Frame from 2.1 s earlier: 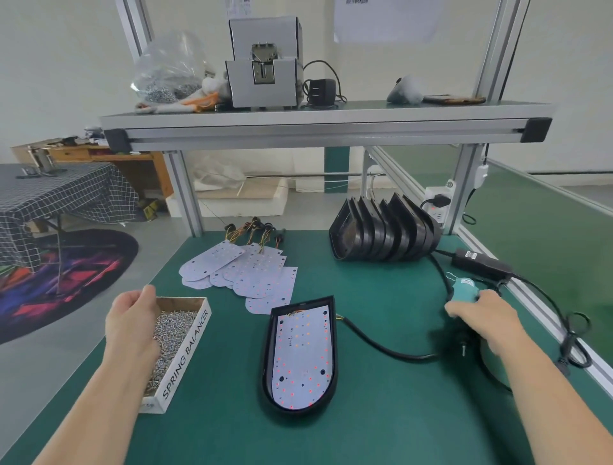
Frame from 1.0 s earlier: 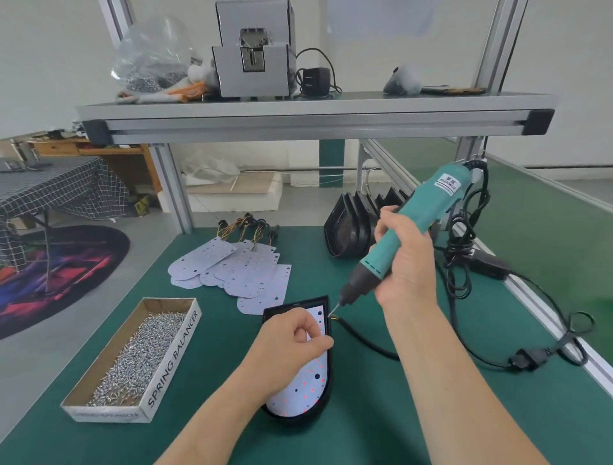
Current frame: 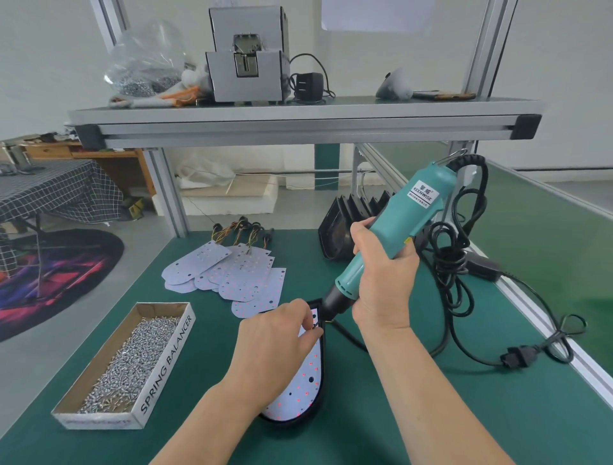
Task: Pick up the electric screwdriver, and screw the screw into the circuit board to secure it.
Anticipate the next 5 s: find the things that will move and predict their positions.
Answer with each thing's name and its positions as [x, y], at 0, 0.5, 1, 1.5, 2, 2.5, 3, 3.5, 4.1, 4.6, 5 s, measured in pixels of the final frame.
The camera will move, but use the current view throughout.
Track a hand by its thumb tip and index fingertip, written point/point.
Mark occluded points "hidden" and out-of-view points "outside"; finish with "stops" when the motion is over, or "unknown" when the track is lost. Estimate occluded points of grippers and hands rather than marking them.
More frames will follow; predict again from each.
teal electric screwdriver: [395, 230] [383, 240] [371, 233] [367, 246] [362, 249] [363, 250] [391, 246] [411, 260] [418, 278] stops
black casing with circuit board fitted: [302, 377] [302, 377] [304, 364] [318, 362] [320, 361] [319, 362] [315, 364] [313, 377] stops
left hand: [322, 319]/[306, 322] [328, 341]/[305, 320] [296, 343]/[279, 353] [305, 343]/[296, 344] [304, 341]/[301, 342] [302, 342]/[297, 343] [301, 342]/[295, 347] [275, 344]/[284, 337] [299, 370]/[312, 354] [308, 372]/[311, 359] [306, 370]/[311, 357]
right hand: [354, 227]/[363, 226] [343, 234]/[353, 242] [342, 229]/[349, 234] [342, 243]/[352, 255] [337, 247]/[345, 257] [337, 250]/[355, 266] [359, 238]/[365, 241] [390, 232]/[395, 245] [396, 252]/[396, 266] [391, 256]/[392, 272] [389, 255]/[390, 273]

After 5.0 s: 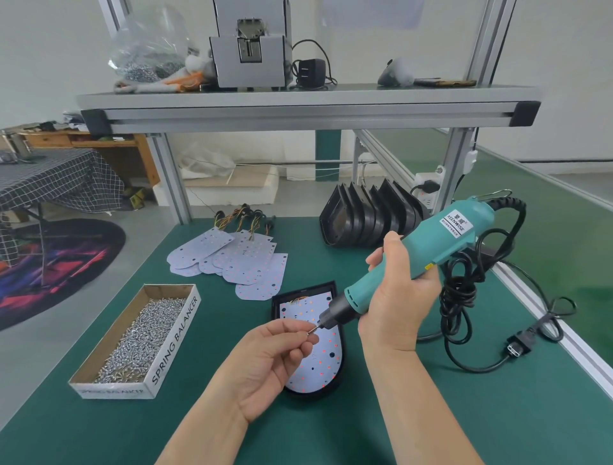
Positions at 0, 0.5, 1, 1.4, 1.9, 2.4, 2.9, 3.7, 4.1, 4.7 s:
teal electric screwdriver: [412, 257] [415, 253] [383, 250] [370, 269] [368, 272] [363, 272] [411, 249] [384, 234] [378, 233] [395, 231]
small silver screw: [311, 332] [312, 325] [320, 342] [328, 364] [330, 363] [329, 363] hidden hidden hidden hidden
left hand: [308, 343]/[313, 332] [310, 332]/[317, 313] [303, 331]/[259, 336] [315, 331]/[302, 333] [314, 332]/[305, 332] [318, 336]/[307, 333] [302, 313]/[277, 331] [287, 329]/[302, 320] [293, 317]/[307, 317] [293, 311]/[299, 313]
right hand: [388, 235]/[389, 251] [396, 230]/[399, 248] [355, 238]/[358, 254] [344, 261]/[354, 283] [340, 265]/[352, 288] [336, 268]/[355, 293] [384, 231]/[386, 247] [359, 217]/[365, 228] [352, 220]/[357, 230] [365, 217]/[371, 227]

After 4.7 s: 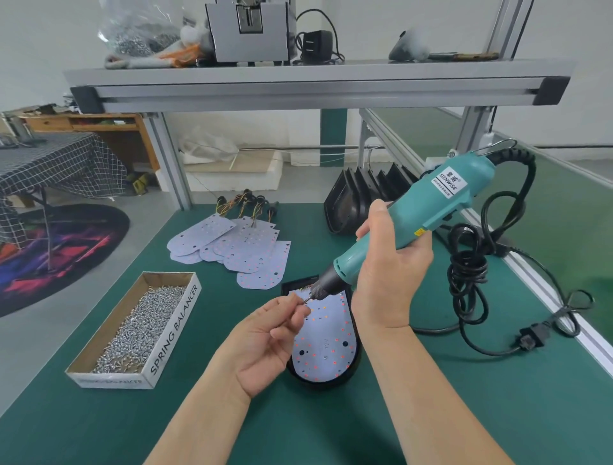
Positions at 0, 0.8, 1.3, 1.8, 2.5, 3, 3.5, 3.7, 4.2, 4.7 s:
teal electric screwdriver: [407, 219] [407, 224] [410, 227] [414, 219] [364, 204] [349, 205] [351, 203] [366, 194] [368, 194] [360, 201]
black casing with circuit board fitted: [323, 331] [323, 331] [323, 331] [323, 331] [336, 330] [336, 332] [336, 331] [333, 330] stops
small silver screw: [303, 302] [299, 302] [297, 296] [301, 294] [311, 292] [312, 287] [312, 286] [309, 284] [306, 286] [307, 291]
left hand: [296, 303]/[302, 305] [297, 296]/[304, 305] [296, 290]/[302, 294] [283, 278]/[307, 289] [326, 315]/[295, 317] [326, 317]/[324, 314] [328, 314]/[319, 317] [324, 301]/[305, 301] [309, 286]/[310, 281] [308, 294]/[306, 296]
right hand: [375, 203]/[381, 214] [378, 206]/[381, 219] [373, 215]/[372, 224] [384, 203]/[384, 216] [342, 200]/[348, 212] [328, 203]/[338, 216] [331, 200]/[339, 212] [340, 188]/[346, 198] [346, 184]/[352, 196] [339, 193]/[345, 203]

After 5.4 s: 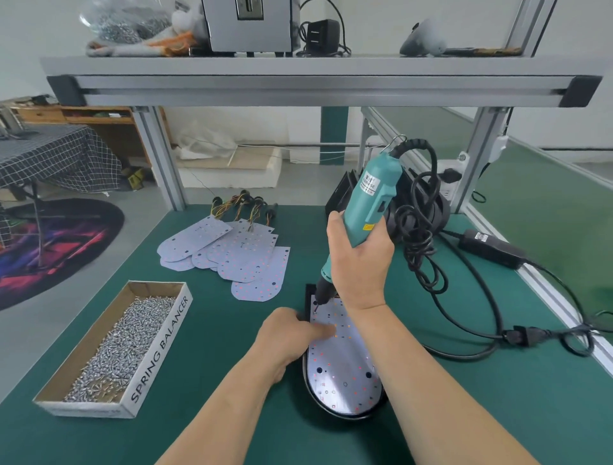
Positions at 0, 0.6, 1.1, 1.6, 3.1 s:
teal electric screwdriver: [360, 219] [353, 219] [356, 226] [539, 222] [529, 317]
black casing with circuit board fitted: [341, 355] [342, 355] [340, 357] [340, 349] [348, 338]
left hand: [334, 330]/[318, 334] [334, 332]/[328, 331] [334, 332]/[328, 330] [328, 334]/[323, 330] [329, 309]/[322, 333]
right hand: [336, 213]/[349, 226] [328, 215]/[339, 226] [326, 224]/[339, 236] [502, 202]/[527, 208] [365, 314]/[375, 336]

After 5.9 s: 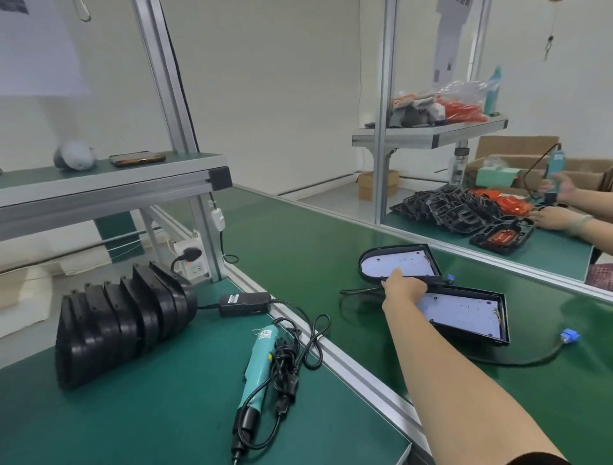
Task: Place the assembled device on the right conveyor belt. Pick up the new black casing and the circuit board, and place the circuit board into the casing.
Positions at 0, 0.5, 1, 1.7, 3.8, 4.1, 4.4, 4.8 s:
empty black casing: [77, 343] [77, 343] [77, 343] [77, 343] hidden [55, 461] outside outside

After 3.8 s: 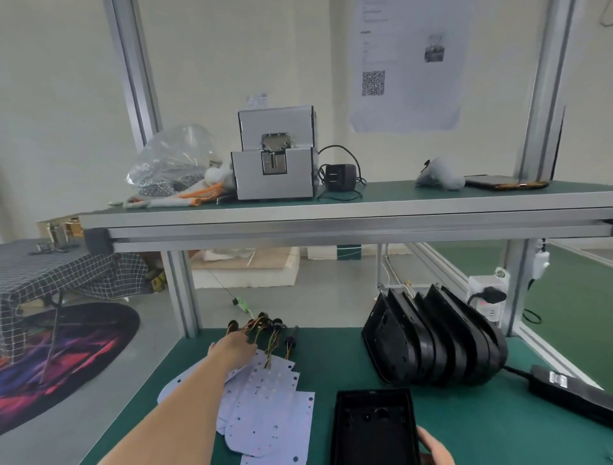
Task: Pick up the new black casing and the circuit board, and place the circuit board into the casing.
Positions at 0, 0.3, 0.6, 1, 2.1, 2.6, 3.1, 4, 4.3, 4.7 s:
empty black casing: hidden [377, 455] [377, 461] outside outside outside outside outside outside outside
white circuit board with cable: hidden [192, 385] [201, 415] [168, 464] hidden outside outside outside outside outside

